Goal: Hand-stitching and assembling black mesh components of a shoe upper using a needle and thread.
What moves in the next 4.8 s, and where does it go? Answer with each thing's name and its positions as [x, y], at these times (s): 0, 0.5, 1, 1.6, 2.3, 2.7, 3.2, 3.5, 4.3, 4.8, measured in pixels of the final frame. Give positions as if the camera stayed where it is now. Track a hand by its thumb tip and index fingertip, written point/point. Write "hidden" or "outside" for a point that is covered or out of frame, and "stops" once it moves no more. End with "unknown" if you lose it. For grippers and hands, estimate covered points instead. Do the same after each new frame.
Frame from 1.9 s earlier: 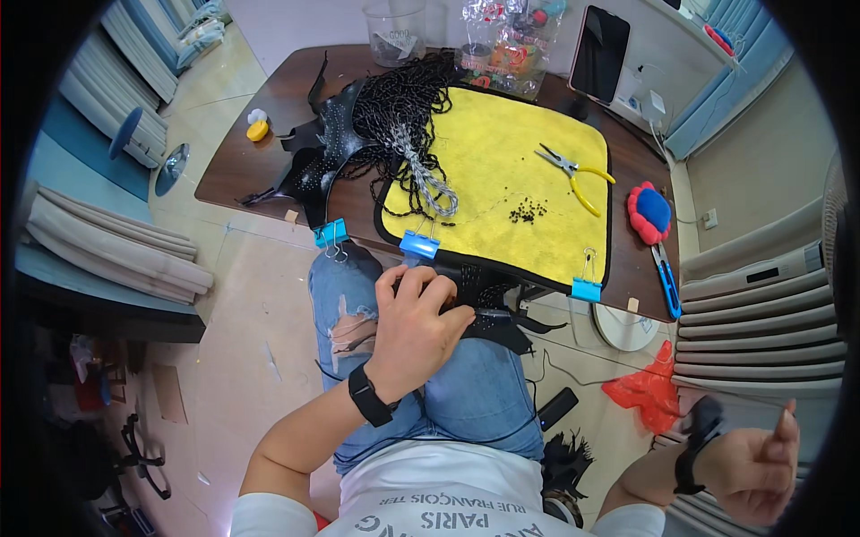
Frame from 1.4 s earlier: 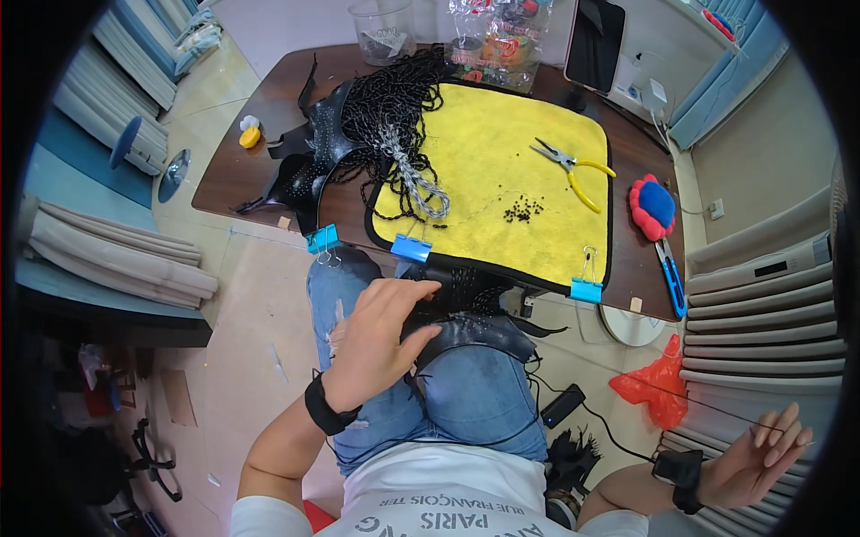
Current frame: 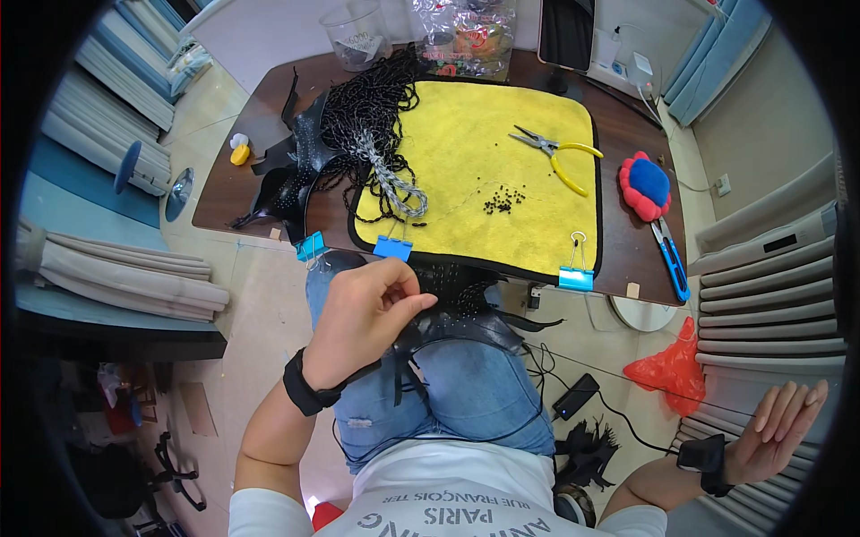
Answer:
black perforated shoe upper with beaded fringe: [454, 311] [442, 310] [431, 293] stops
bundle of black bead strands with grey tassel: [370, 121] [370, 121] [370, 121] [370, 121] [370, 121] [359, 125] [385, 122] [408, 135] [370, 135] [374, 132]
sewing needle with black thread: [746, 415] [739, 409] [730, 400] [633, 386] [434, 334] [465, 285] [478, 269] [498, 232] [449, 340] [436, 206]
left hand: [427, 303]/[406, 298] [411, 284]/[391, 287] [397, 275]/[377, 283] [449, 224]/[441, 208] [431, 376]/[437, 368] [371, 184]/[387, 165] [353, 108]/[360, 112] [380, 87]/[382, 88] [445, 286]/[463, 291] [423, 282]/[442, 285]
right hand: [812, 410]/[804, 405] [795, 396]/[788, 393] [781, 378]/[776, 374] [691, 348]/[692, 341] [445, 330]/[443, 324] [463, 309]/[465, 304] [501, 267]/[503, 264] [498, 246]/[500, 241] [459, 363]/[458, 356] [499, 243]/[495, 229]

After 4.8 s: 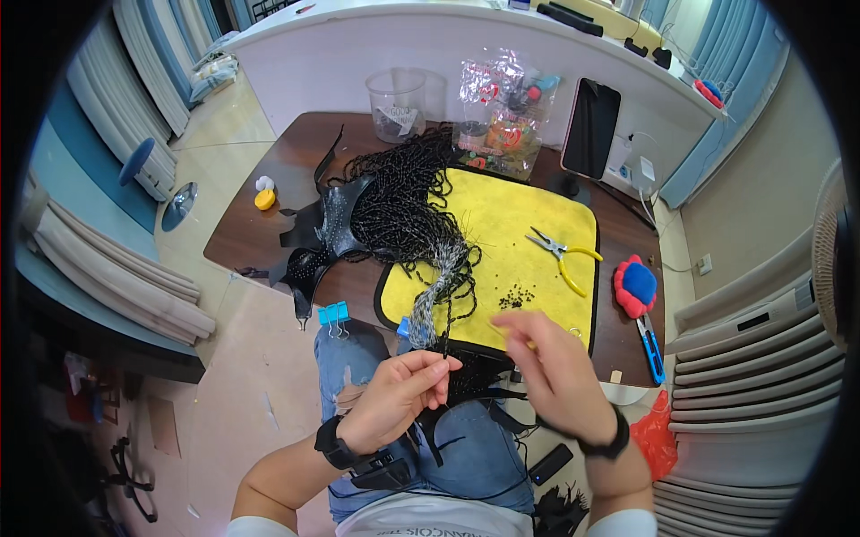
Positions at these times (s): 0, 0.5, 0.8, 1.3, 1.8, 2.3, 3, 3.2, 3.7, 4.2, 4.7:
sewing needle with black thread: [462, 300] [458, 207] [517, 249] [489, 398] [473, 392] [472, 394] [476, 401] [476, 399] stops
left hand: [441, 363]/[456, 367] [451, 380]/[464, 383] [440, 378]/[453, 377] [464, 383]/[476, 373] [463, 389]/[476, 370] [464, 392]/[476, 371] [466, 401]/[477, 374] [469, 406]/[478, 375] stops
right hand: [516, 340]/[514, 329] [441, 168]/[439, 174] [515, 207]/[517, 213] [493, 421]/[492, 415] [482, 414]/[484, 397] [482, 413]/[483, 398] [481, 414]/[488, 391] [480, 413]/[492, 388] unknown

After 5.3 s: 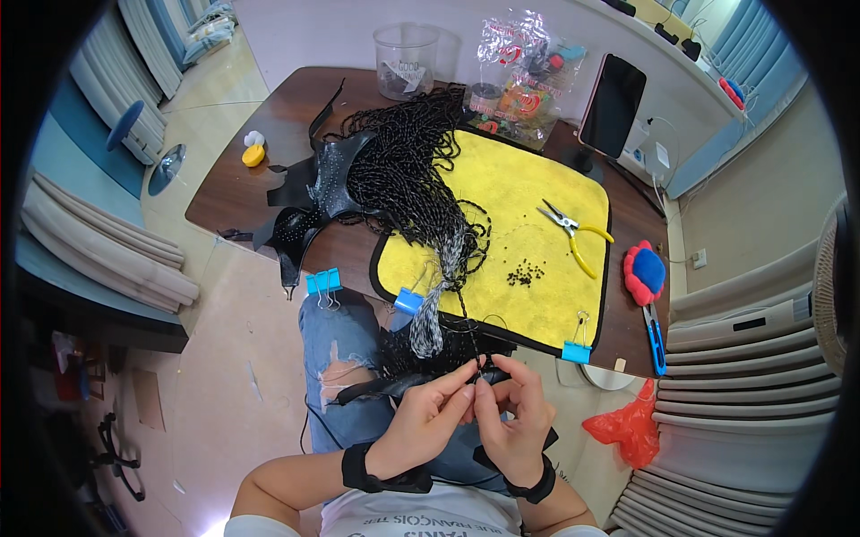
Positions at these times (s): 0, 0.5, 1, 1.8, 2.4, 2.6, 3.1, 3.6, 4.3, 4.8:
sewing needle with black thread: [480, 375] [477, 375] [477, 368] [476, 368] [475, 359] [475, 354] [472, 354] hidden hidden [481, 325]
left hand: [471, 393]/[476, 359] [470, 393]/[476, 355] [469, 394]/[478, 356] [468, 393]/[479, 358] [464, 379]/[472, 348] [455, 347]/[466, 335] [464, 342]/[475, 342] [465, 350]/[474, 345] [468, 351]/[474, 342] [465, 304]/[475, 315]
right hand: [479, 387]/[496, 361] [478, 388]/[494, 362] [481, 381]/[500, 352] [481, 381]/[500, 348] [479, 371]/[505, 339] [477, 368]/[505, 336] [477, 366]/[498, 338] [472, 340]/[476, 330] [476, 329]/[481, 324] [484, 339]/[487, 324]

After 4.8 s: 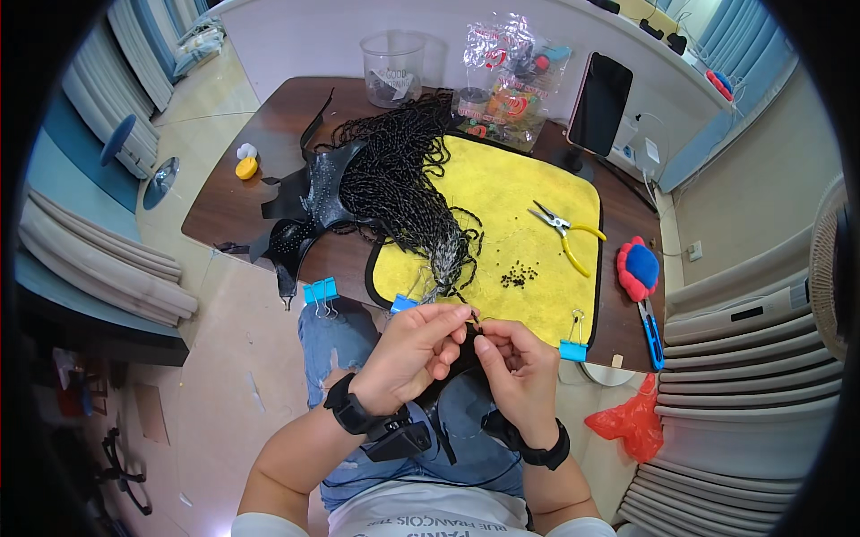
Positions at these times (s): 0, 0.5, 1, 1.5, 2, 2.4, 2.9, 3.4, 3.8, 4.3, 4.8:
sewing needle with black thread: [477, 326] [477, 324] [477, 328] [478, 328] [472, 328] [474, 327] [481, 332] [535, 361] [553, 321] [530, 280] [529, 279]
left hand: [460, 307]/[471, 317] [464, 309]/[468, 321] [461, 309]/[470, 315] [466, 317]/[477, 318] [465, 319]/[464, 330] [462, 312]/[468, 323] [465, 314]/[466, 325] [405, 209]/[418, 216] [411, 189]/[421, 182] [433, 234]/[438, 216] [433, 235]/[437, 216]
right hand: [480, 340]/[482, 326] [486, 331]/[489, 321] [488, 341]/[491, 337] [485, 335]/[490, 328] [478, 337]/[481, 325] [483, 339]/[489, 330] [494, 344]/[498, 335] [556, 371]/[552, 366] [567, 329]/[568, 330] [546, 296]/[545, 286] [547, 298]/[545, 286]

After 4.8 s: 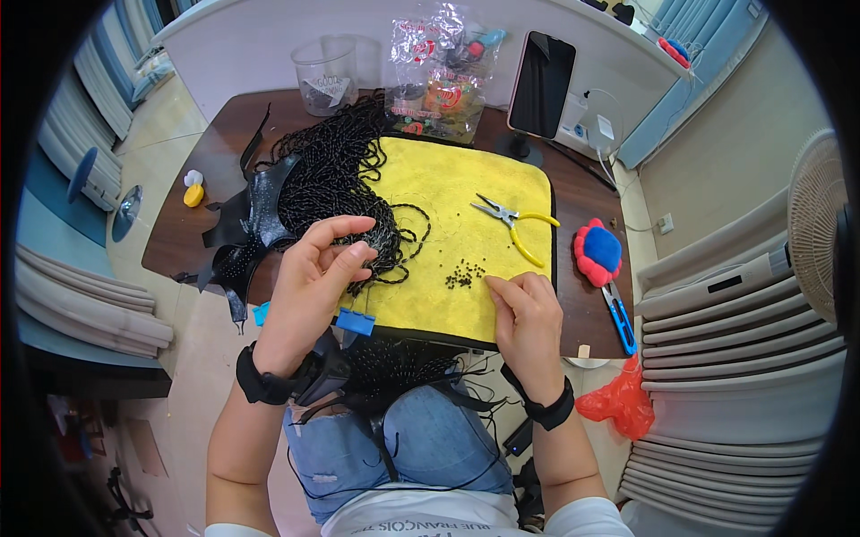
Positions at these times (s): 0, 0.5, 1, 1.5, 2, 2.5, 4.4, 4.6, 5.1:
sewing needle with black thread: [478, 278] [491, 285] [459, 445] [478, 508] hidden hidden [409, 457] [410, 457] [419, 445]
left hand: [365, 247]/[370, 225] [345, 285]/[349, 259] [439, 458]/[428, 445] [461, 525]/[439, 511] outside/[691, 509] [429, 390]/[430, 385] [395, 431]/[404, 419] [398, 435]/[407, 424] [404, 437]/[413, 428]
right hand: [500, 295]/[496, 283] [507, 302]/[503, 290] [477, 463]/[482, 443] [510, 498]/[502, 483] unknown

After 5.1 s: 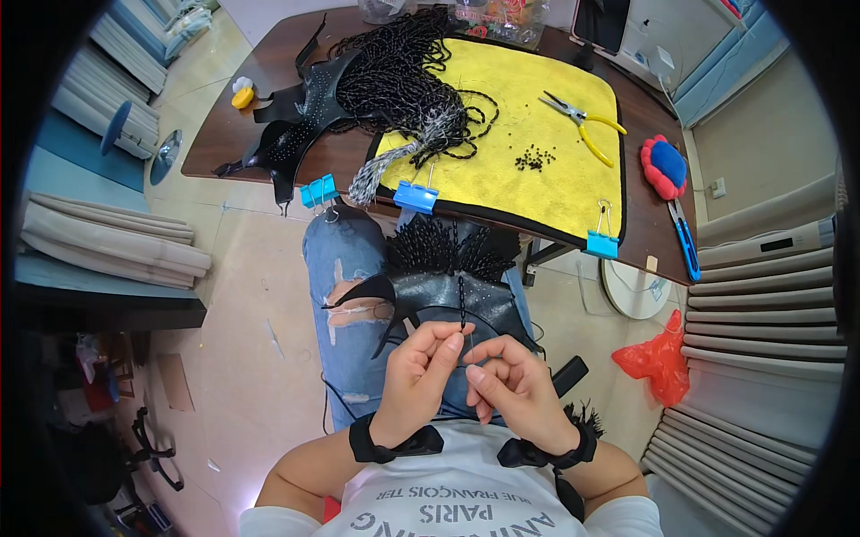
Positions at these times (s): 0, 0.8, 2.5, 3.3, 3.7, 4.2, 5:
sewing needle with black thread: [472, 352] hidden [470, 348] [469, 343] [469, 329] [475, 347] [483, 310]

